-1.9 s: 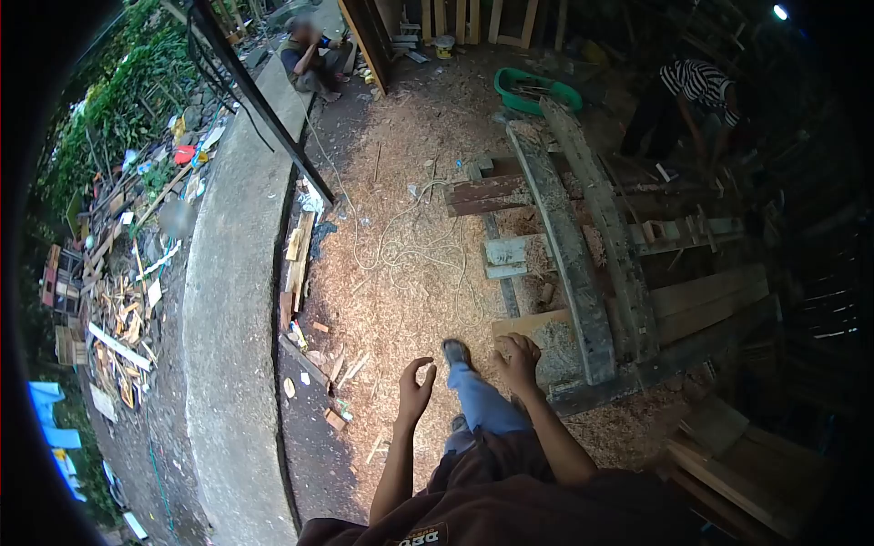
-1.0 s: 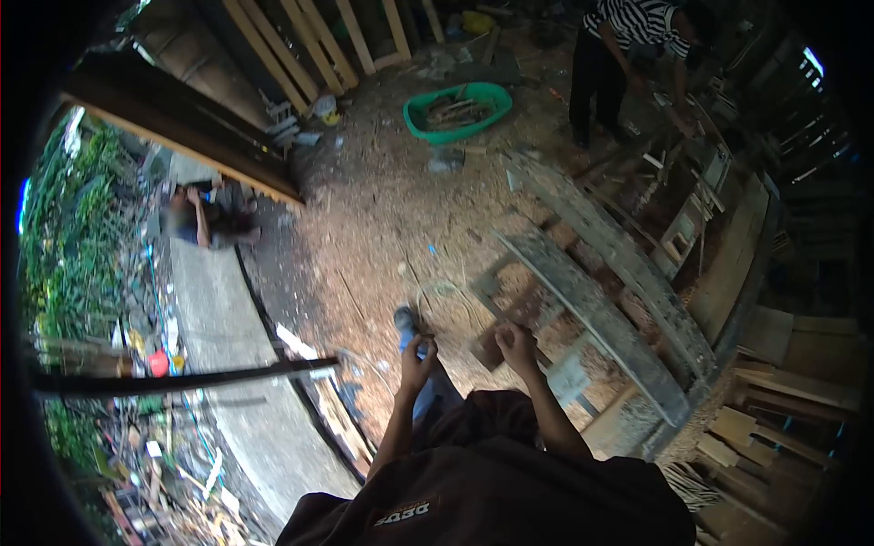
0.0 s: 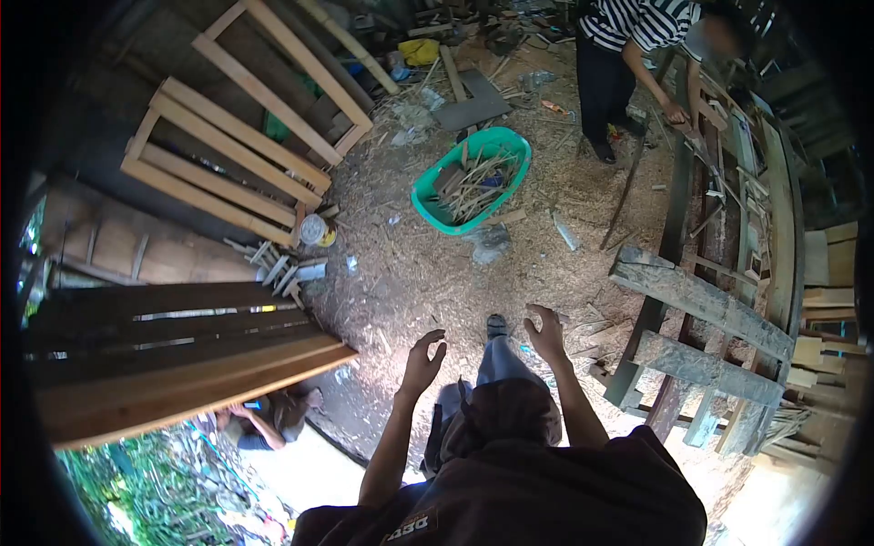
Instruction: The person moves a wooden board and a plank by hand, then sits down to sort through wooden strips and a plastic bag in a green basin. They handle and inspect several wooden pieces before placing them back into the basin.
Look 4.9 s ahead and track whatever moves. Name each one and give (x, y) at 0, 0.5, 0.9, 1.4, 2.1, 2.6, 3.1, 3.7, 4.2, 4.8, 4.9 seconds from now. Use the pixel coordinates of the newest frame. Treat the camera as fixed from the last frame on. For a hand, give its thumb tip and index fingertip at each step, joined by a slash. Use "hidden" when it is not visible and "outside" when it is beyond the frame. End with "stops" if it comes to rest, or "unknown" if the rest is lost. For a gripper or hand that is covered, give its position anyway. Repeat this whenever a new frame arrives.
green plastic basin: (471, 180) (471, 180) (471, 180) (469, 186) (479, 213) (492, 234) stops
small brown wood scrap: hidden hidden hidden hidden hidden (534, 339) (534, 339) (534, 339) (536, 339) (505, 264) hidden
left hand: (445, 344)/(442, 331) (439, 278)/(442, 268) (442, 264)/(446, 255) (471, 231)/(471, 217) (486, 263)/(487, 251) (494, 281)/(503, 267) (504, 292)/(513, 287) (517, 324)/(527, 320) (510, 309)/(519, 305) (500, 262)/(506, 255) (503, 262)/(508, 256)
right hand: (524, 321)/(530, 306) (501, 286)/(510, 276) (473, 278)/(478, 270) (490, 272)/(494, 264) (496, 274)/(505, 267) (500, 287)/(508, 279) (514, 313)/(522, 303) (536, 350)/(541, 342) (531, 346)/(535, 341) (505, 277)/(507, 269) (506, 282)/(508, 275)

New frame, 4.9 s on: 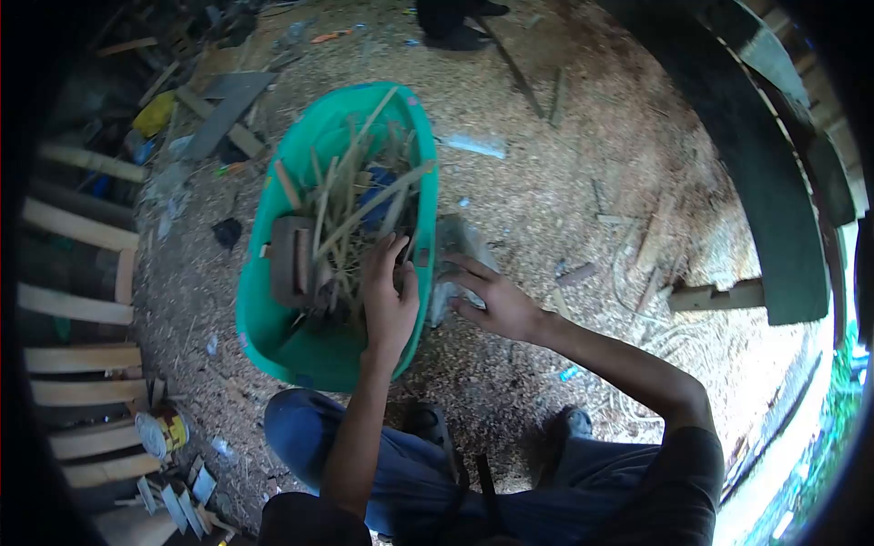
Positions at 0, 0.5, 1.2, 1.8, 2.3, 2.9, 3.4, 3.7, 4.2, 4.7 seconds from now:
short pale wooden strip: (560, 303) (560, 303) (553, 307) (542, 331) (421, 282) (327, 287) stops
small dark reddish wood piece: (576, 274) (576, 274) (576, 274) (576, 274) (576, 274) (576, 274) (576, 274) (576, 274) (569, 292) (572, 324)
thin wooden stick: hidden hidden hidden hidden hidden (495, 293) (461, 273) (428, 258) hidden hidden
left hand: (406, 263)/(404, 239) (543, 338)/(548, 314) (532, 349)/(539, 328) (539, 334)/(551, 322) (440, 305)/(457, 274) (395, 279)/(390, 255) (399, 274)/(396, 240) (417, 264)/(411, 231) (525, 297)/(529, 279) (541, 307)/(545, 291)
right hand: (453, 305)/(444, 282) (580, 357)/(567, 335) (572, 349)/(564, 335) (578, 360)/(569, 347) (549, 342)/(542, 327) (499, 296)/(500, 278) (496, 296)/(497, 284) (465, 288)/(460, 266) (579, 309)/(561, 290) (575, 324)/(572, 304)

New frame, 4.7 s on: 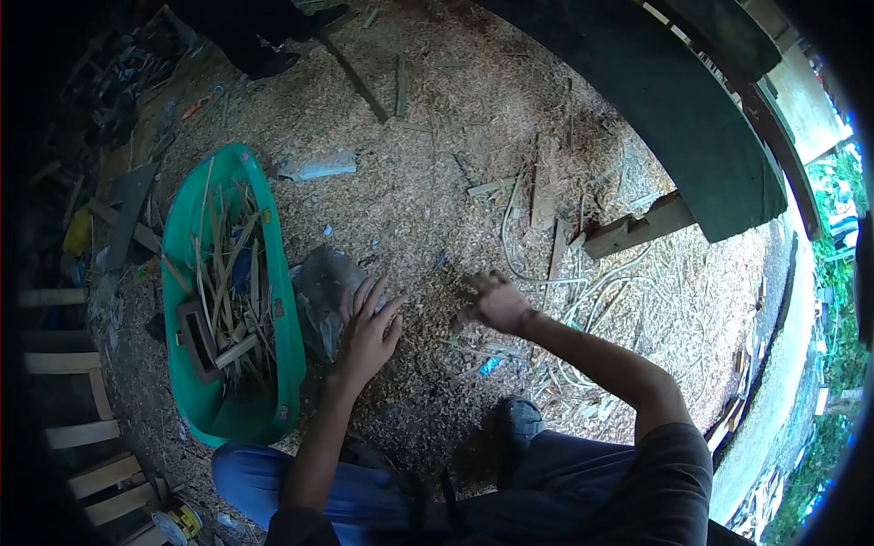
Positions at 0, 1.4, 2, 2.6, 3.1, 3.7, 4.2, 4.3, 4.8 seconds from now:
long brown wooden plank: (557, 251) (441, 268) (255, 331) (240, 311) stops
small dark reddish wood piece: (464, 317) (463, 317) (463, 317) (464, 314) (356, 312) (245, 328) stops
left hand: (400, 319)/(401, 299) (389, 359)/(394, 325) (231, 377)/(225, 354) (352, 367)/(344, 342) (289, 355)/(275, 331) (284, 330)/(277, 309) (439, 306)/(440, 286) (484, 278)/(485, 259) (516, 279)/(514, 265)
right hand: (464, 318)/(457, 296) (471, 296)/(447, 273) (347, 352)/(301, 355) (481, 321)/(465, 308) (368, 331)/(344, 321) (390, 351)/(353, 339) (524, 261)/(513, 233) (533, 240)/(524, 213) (525, 250)/(520, 230)

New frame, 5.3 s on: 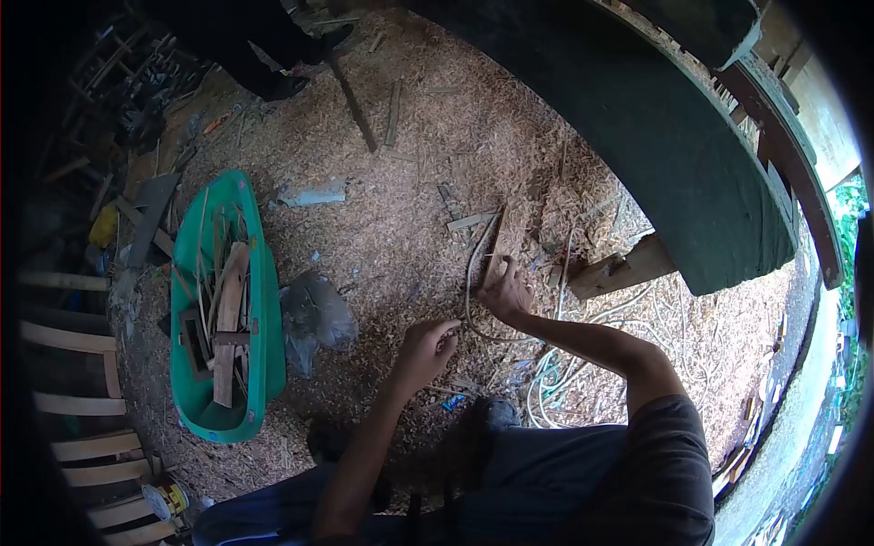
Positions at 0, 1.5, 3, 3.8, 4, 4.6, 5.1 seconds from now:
long brown wooden plank: (229, 321) (229, 321) (229, 321) (184, 339) (214, 328) (307, 293) (298, 285)
orange-brown wooden board: (507, 246) (344, 344) (223, 343) (239, 342) stops
left hand: (457, 338)/(459, 322) (327, 368)/(310, 338) (205, 366)/(191, 355) (163, 371)/(156, 363) (181, 355)/(179, 356) (254, 310)/(221, 280) (246, 308)/(184, 280)
right hand: (474, 294)/(513, 260) (389, 342)/(378, 320) (252, 336)/(231, 340) (265, 349)/(237, 337) (273, 315)/(241, 288) (400, 285)/(402, 274) (406, 279)/(413, 268)

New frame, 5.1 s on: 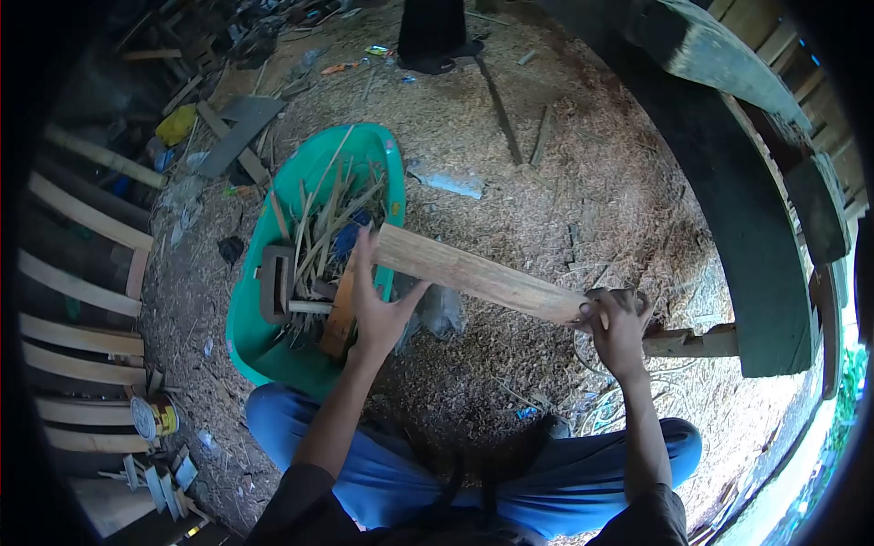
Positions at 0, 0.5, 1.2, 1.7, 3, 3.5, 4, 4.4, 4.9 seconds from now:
long brown wooden plank: (485, 278) (480, 325) (475, 301) (504, 321) (490, 303) stops
long narrow pale wooden slat: hidden hidden hidden hidden (613, 307) (555, 249) (441, 279) (429, 272) (492, 287)
left hand: (423, 281)/(360, 227) (465, 320)/(461, 303) (464, 305)/(451, 274) (470, 328)/(478, 313) (491, 330)/(494, 310) (517, 330)/(521, 308) (468, 308)/(475, 292) (428, 264)/(374, 225) (486, 305)/(459, 253)
right hand: (586, 307)/(590, 299) (511, 328)/(509, 291) (505, 333)/(516, 284) (523, 331)/(507, 303) (583, 344)/(593, 327) (565, 314)/(572, 298) (525, 340)/(530, 305) (529, 331)/(533, 307) (512, 332)/(522, 305)

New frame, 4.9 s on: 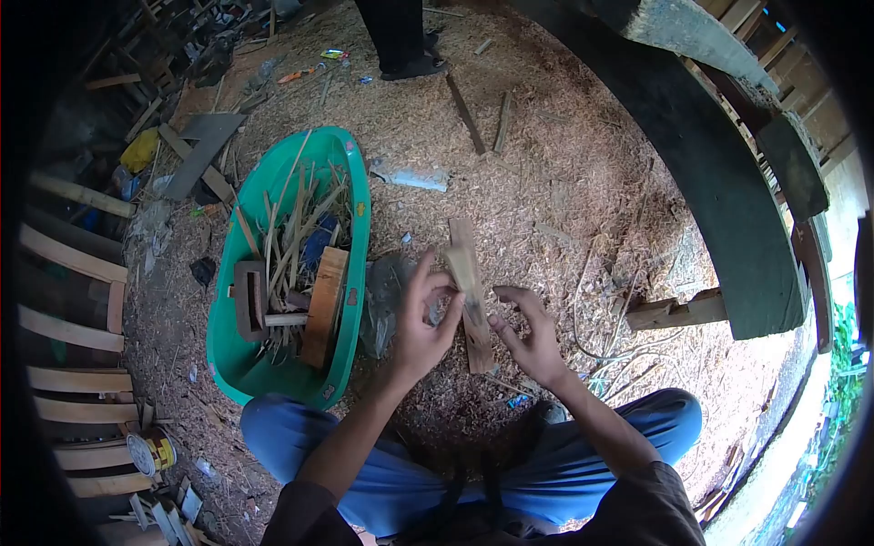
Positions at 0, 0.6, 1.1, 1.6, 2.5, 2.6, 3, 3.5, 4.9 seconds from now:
long narrow pale wooden slat: (464, 277) (487, 303) (474, 290) (471, 279) (468, 303) stops
thin pale wooden stick: hidden hidden hidden hidden (577, 375) (590, 358) (584, 329) (576, 327) (382, 345)
left hand: (460, 296)/(427, 246) (481, 309)/(478, 293) (424, 293)/(408, 267) (445, 328)/(443, 313) (603, 352)/(602, 341) (592, 352)/(590, 343) (579, 346)/(577, 338) (584, 338)/(580, 331) (372, 362)/(378, 343)
right hand: (491, 321)/(498, 293) (487, 311)/(495, 289) (468, 323)/(478, 308) (463, 348)/(474, 319) (580, 401)/(577, 383) (591, 393)/(588, 376) (607, 331)/(613, 300) (595, 328)/(595, 306) (496, 398)/(481, 391)

